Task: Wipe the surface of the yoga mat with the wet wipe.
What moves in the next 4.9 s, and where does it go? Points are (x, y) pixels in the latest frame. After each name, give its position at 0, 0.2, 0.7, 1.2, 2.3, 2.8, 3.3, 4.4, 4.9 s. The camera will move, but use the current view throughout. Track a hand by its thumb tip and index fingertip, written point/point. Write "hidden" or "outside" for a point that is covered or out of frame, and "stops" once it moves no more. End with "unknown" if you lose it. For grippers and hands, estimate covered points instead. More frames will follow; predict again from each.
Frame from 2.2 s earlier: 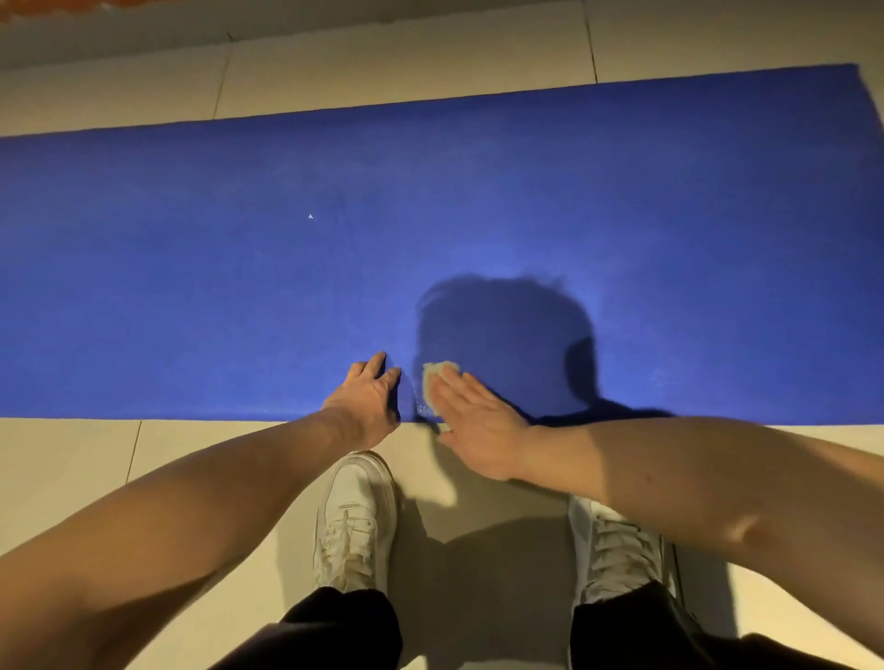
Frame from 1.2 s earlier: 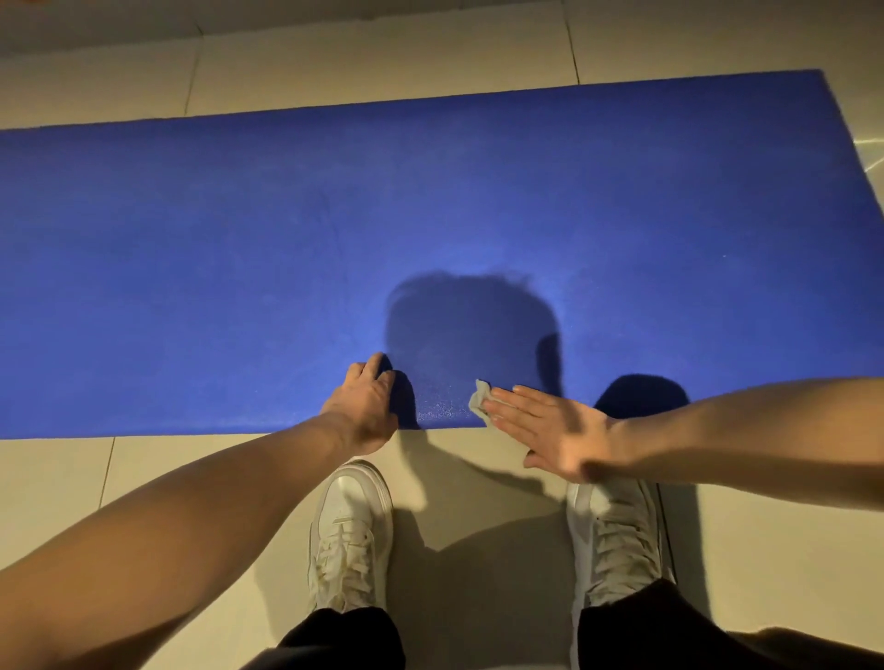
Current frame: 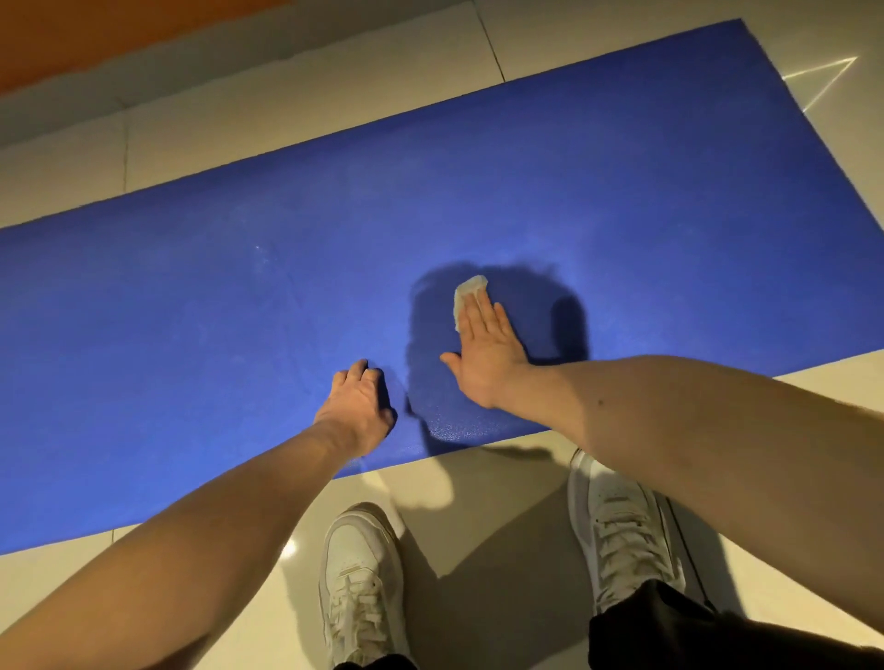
white wet wipe: (471, 297) (408, 360) (429, 358) (466, 293) (441, 300) (444, 348) (467, 318) (511, 320) (443, 350)
left hand: (387, 407)/(375, 373) (391, 407)/(377, 375) (395, 401)/(377, 369) (391, 399)/(376, 368) (397, 381)/(386, 354) (427, 358)/(424, 352) (445, 331)/(450, 328) (448, 391)/(445, 382) (425, 422)/(391, 390)
right hand: (447, 349)/(469, 295) (411, 419)/(407, 356) (439, 411)/(432, 360) (448, 347)/(465, 295) (459, 334)/(443, 295) (449, 347)/(434, 351) (477, 314)/(481, 317) (517, 328)/(528, 334) (454, 396)/(430, 357)

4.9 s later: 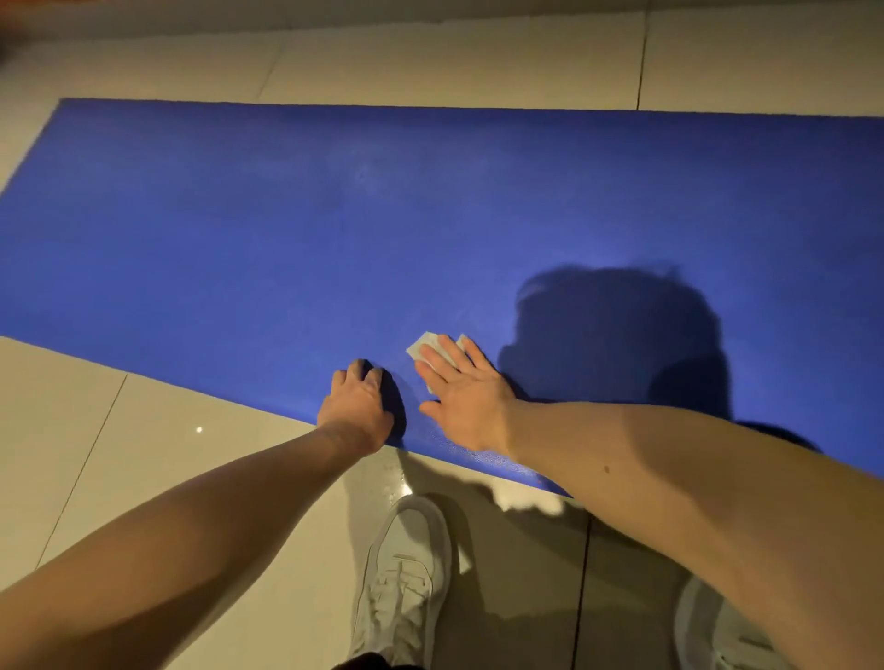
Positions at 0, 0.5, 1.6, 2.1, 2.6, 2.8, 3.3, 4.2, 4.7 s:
white wet wipe: (435, 351) (431, 391) (477, 416) (546, 417) (490, 379) (557, 371) (557, 324) (478, 305) (536, 257)
left hand: (388, 409)/(375, 366) (381, 419)/(363, 368) (404, 418)/(388, 358) (423, 416)/(389, 356) (426, 415)/(390, 361) (425, 397)/(389, 351) (438, 372)/(413, 327) (438, 355)/(414, 311) (454, 327)/(427, 286)
right hand: (424, 398)/(421, 353) (416, 453)/(418, 397) (468, 482)/(463, 426) (546, 469)/(536, 413) (476, 431)/(480, 374) (510, 416)/(544, 365) (513, 357)/(549, 315) (455, 345)/(468, 300) (492, 292)/(523, 256)

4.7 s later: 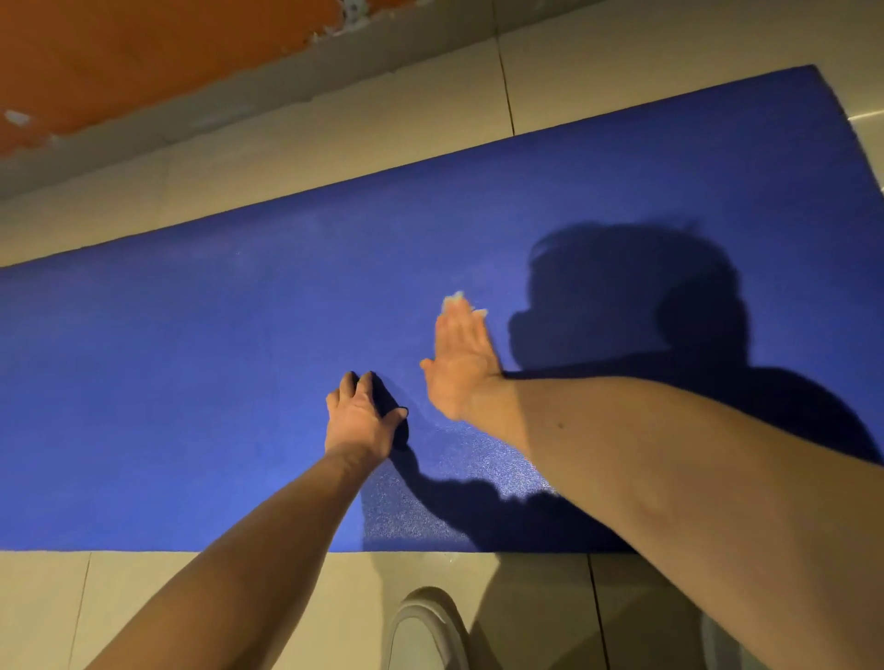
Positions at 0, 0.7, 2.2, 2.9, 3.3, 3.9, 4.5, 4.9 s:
white wet wipe: (460, 311) (412, 302) (487, 179) (422, 181) (443, 167) (457, 160) (438, 183) (434, 220)
left hand: (401, 406)/(363, 371) (406, 373)/(368, 341) (418, 308)/(380, 287) stops
right hand: (428, 359)/(447, 313) (412, 348)/(404, 302) (450, 214)/(474, 175) (395, 220)/(404, 185) (414, 190)/(432, 156) (433, 188)/(447, 154) (429, 214)/(437, 173) (426, 264)/(438, 221)

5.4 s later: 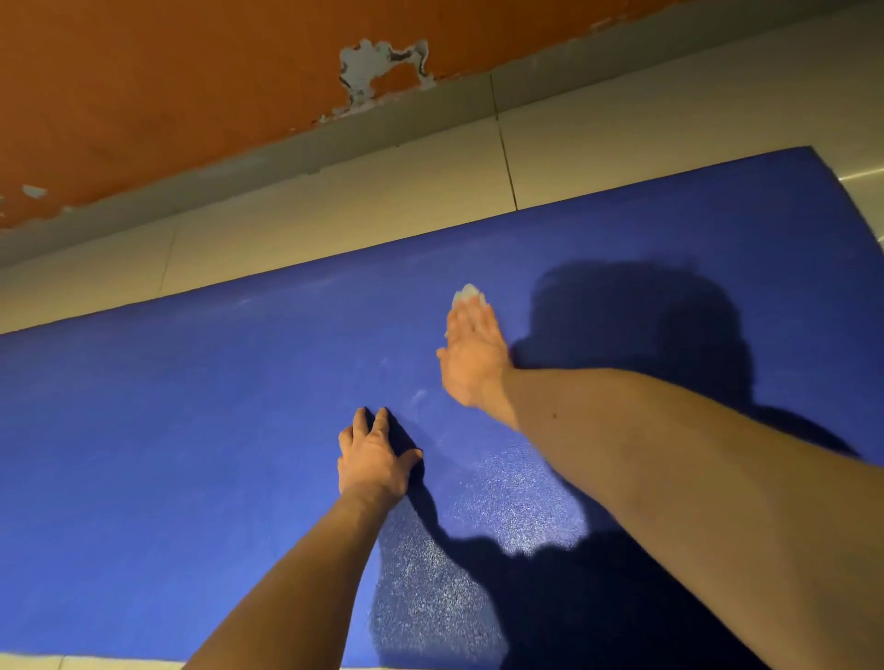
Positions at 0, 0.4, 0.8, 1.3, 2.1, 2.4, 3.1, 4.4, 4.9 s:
white wet wipe: (468, 304) (510, 293) (457, 364) (446, 407) (527, 395) (453, 464) (386, 444) (475, 518) (490, 534)
left hand: (417, 446)/(378, 404) (430, 471)/(390, 424) (433, 482)/(395, 432) (429, 508)/(396, 456) (440, 551)/(411, 494) (430, 556)/(405, 498) (387, 534)/(378, 496) (435, 579)/(411, 523) (448, 607)/(422, 544)
right hand: (444, 347)/(461, 307) (483, 333)/(504, 291) (455, 405)/(449, 360) (437, 457)/(444, 401) (503, 445)/(518, 388) (447, 526)/(445, 467) (387, 500)/(378, 449) (458, 596)/(459, 521) (465, 617)/(470, 539)

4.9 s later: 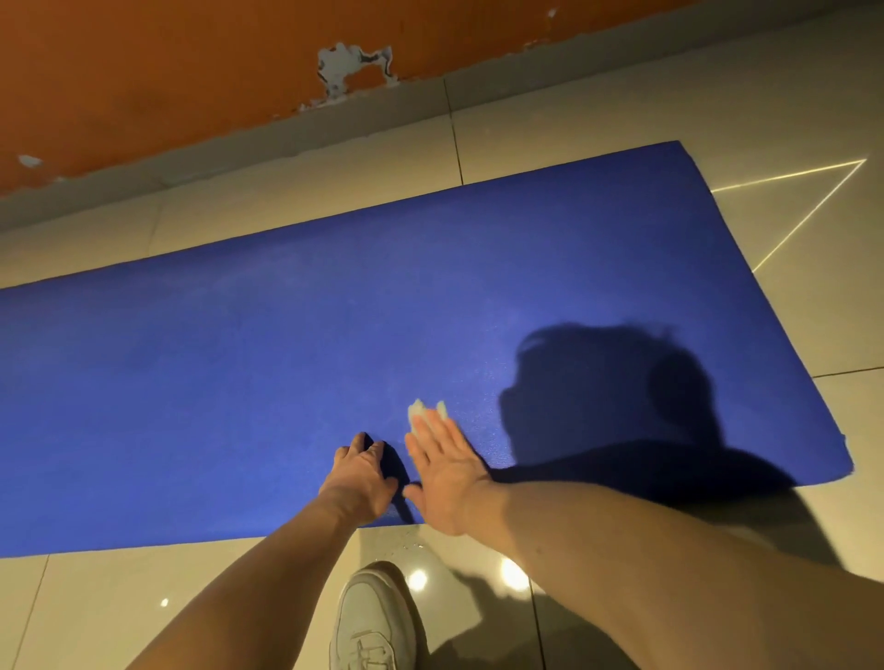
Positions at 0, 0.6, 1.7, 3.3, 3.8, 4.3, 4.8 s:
white wet wipe: (427, 417) (425, 448) (437, 487) (483, 378) (443, 330) (485, 399) (529, 413)
left hand: (393, 475)/(375, 436) (399, 491)/(387, 452) (398, 510)/(391, 470) (483, 384)/(468, 392) (449, 347)/(437, 350) (443, 411)/(421, 387) (478, 458)/(453, 448)
right hand: (405, 476)/(411, 422) (407, 508)/(410, 450) (426, 564)/(431, 489) (495, 365)/(501, 377) unknown

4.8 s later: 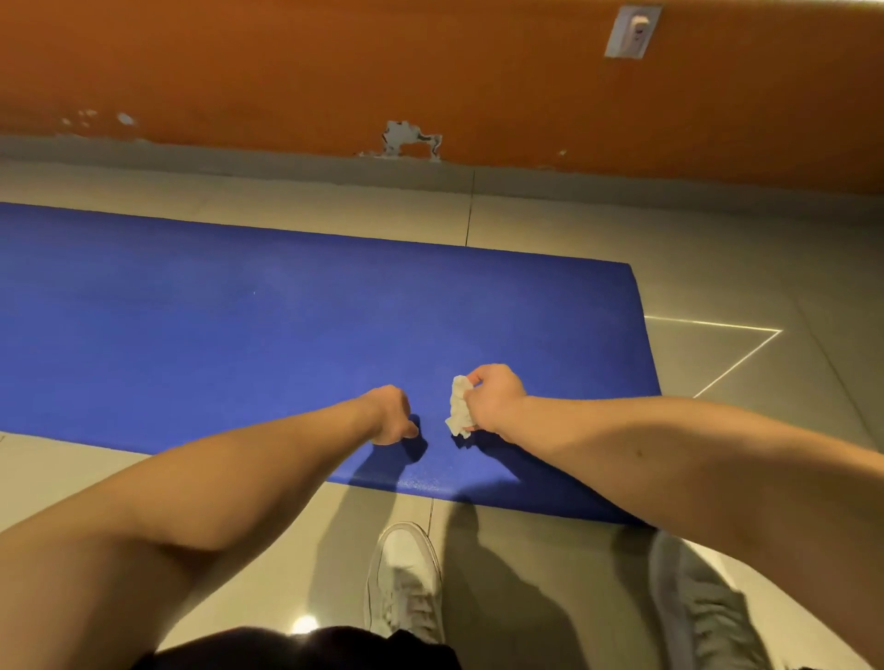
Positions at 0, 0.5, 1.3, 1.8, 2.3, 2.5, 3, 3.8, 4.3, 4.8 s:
white wet wipe: (461, 406) (457, 412) (498, 467) (426, 461) (436, 465) (477, 485) (427, 463) (436, 428) (430, 423) (468, 387)
left hand: (415, 427)/(398, 420) (409, 469)/(396, 443) (394, 471)/(391, 443) (375, 460)/(389, 438) (378, 473)/(376, 446) (379, 476)/(377, 447) (384, 467)/(376, 452) (386, 457)/(379, 433) (384, 442)/(385, 417) (381, 438)/(385, 415)
right hand: (472, 400)/(467, 403) (480, 416)/(470, 420) (512, 517)/(488, 480) (425, 509)/(404, 469) (454, 512)/(427, 479) (511, 533)/(481, 495) (433, 513)/(415, 472) (434, 477)/(426, 433) (418, 465)/(420, 423) (434, 423)/(447, 388)

